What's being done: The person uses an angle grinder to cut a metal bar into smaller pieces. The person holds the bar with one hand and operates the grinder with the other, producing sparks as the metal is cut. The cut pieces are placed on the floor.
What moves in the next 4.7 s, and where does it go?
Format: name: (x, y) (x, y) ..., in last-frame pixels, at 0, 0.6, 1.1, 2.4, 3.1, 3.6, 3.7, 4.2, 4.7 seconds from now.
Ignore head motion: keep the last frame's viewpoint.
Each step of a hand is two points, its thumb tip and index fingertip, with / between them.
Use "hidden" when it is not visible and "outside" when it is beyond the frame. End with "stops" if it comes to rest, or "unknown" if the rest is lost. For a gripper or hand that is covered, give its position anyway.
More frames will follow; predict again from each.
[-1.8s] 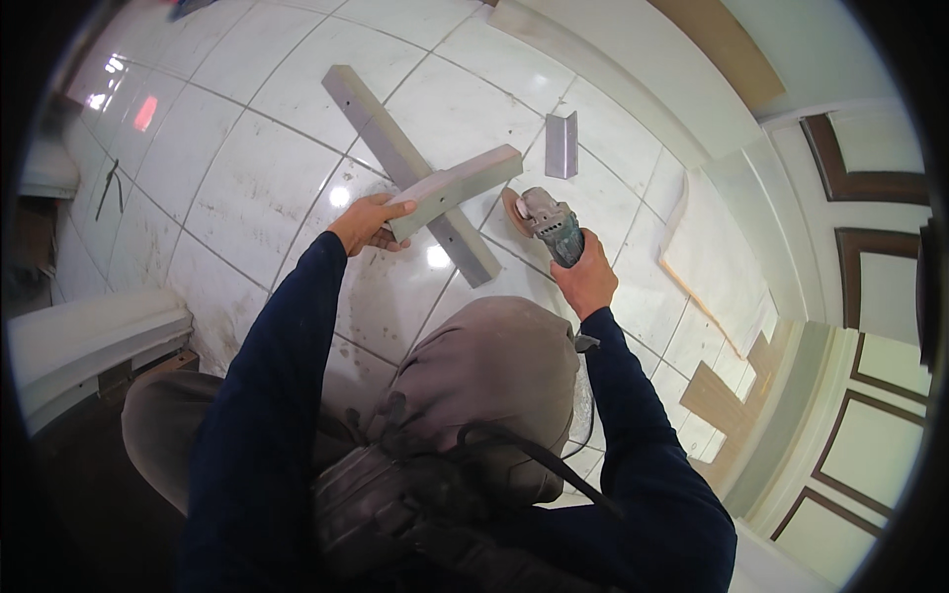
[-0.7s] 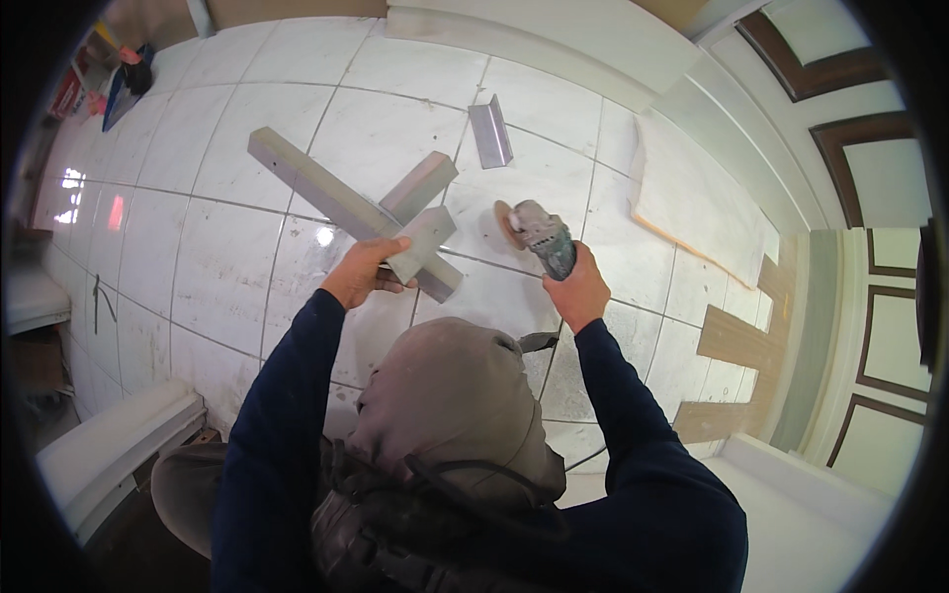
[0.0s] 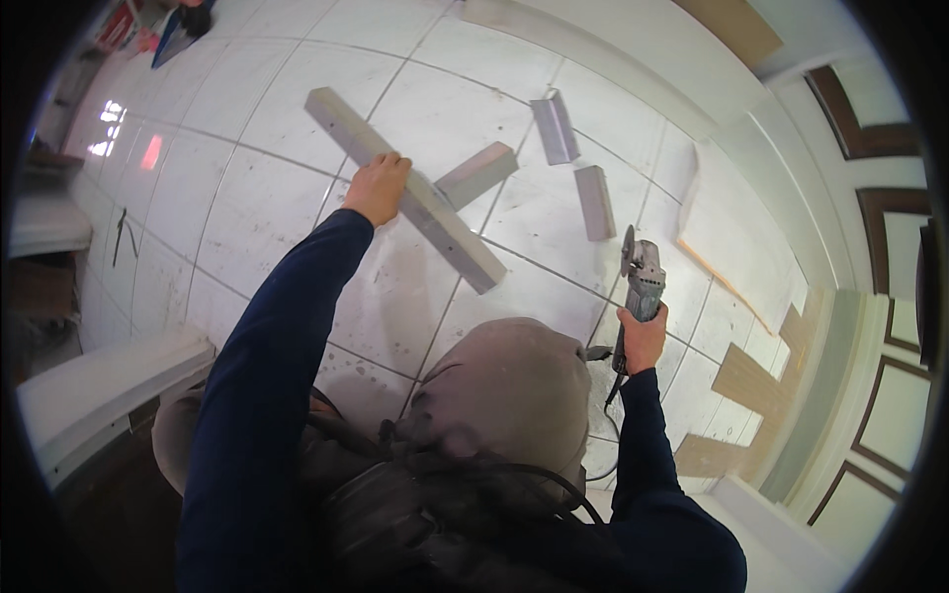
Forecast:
angle grinder: (644, 282) (643, 277) (638, 278) (496, 209) (495, 206) (486, 195) (487, 196) (492, 195) (484, 187)
long metal angle bar: (406, 187) (384, 241) (381, 262) (393, 249) stops
short metal angle piece: (476, 175) (476, 175) (473, 169) (287, 166) stops
left hand: (395, 189)/(409, 166) (394, 261)/(386, 219) (455, 185)/(445, 177) (405, 257)/(389, 239) (407, 254)/(390, 236) stops
right hand: (623, 310)/(654, 301) (620, 308)/(648, 298) (617, 309)/(644, 298) (504, 251)/(526, 222) (501, 248)/(526, 220) (496, 237)/(517, 210) (495, 237)/(517, 210) (499, 239)/(524, 212) (491, 230)/(511, 204)

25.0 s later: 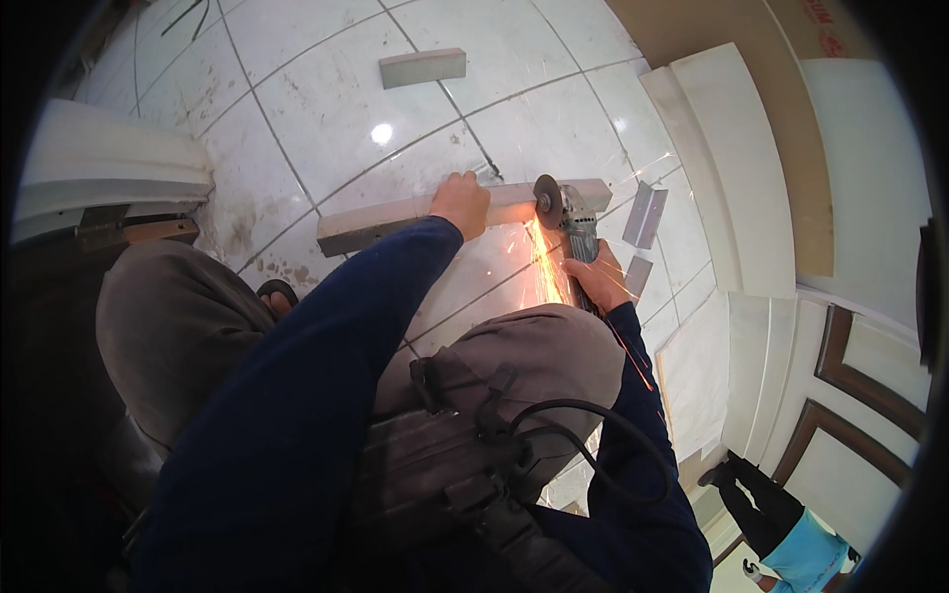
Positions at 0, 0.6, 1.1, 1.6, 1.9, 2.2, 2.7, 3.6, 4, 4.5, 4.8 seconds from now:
angle grinder: (578, 224) (580, 226) (579, 231) (578, 229) (577, 233) (578, 231) (580, 212) (582, 205) stops
right hand: (567, 263)/(588, 249) (567, 266)/(590, 254) (568, 271)/(591, 255) (567, 268)/(589, 254) (566, 270)/(590, 257) (568, 268)/(591, 255) (572, 252)/(590, 239) (573, 247)/(593, 236) (572, 240)/(590, 228) stops

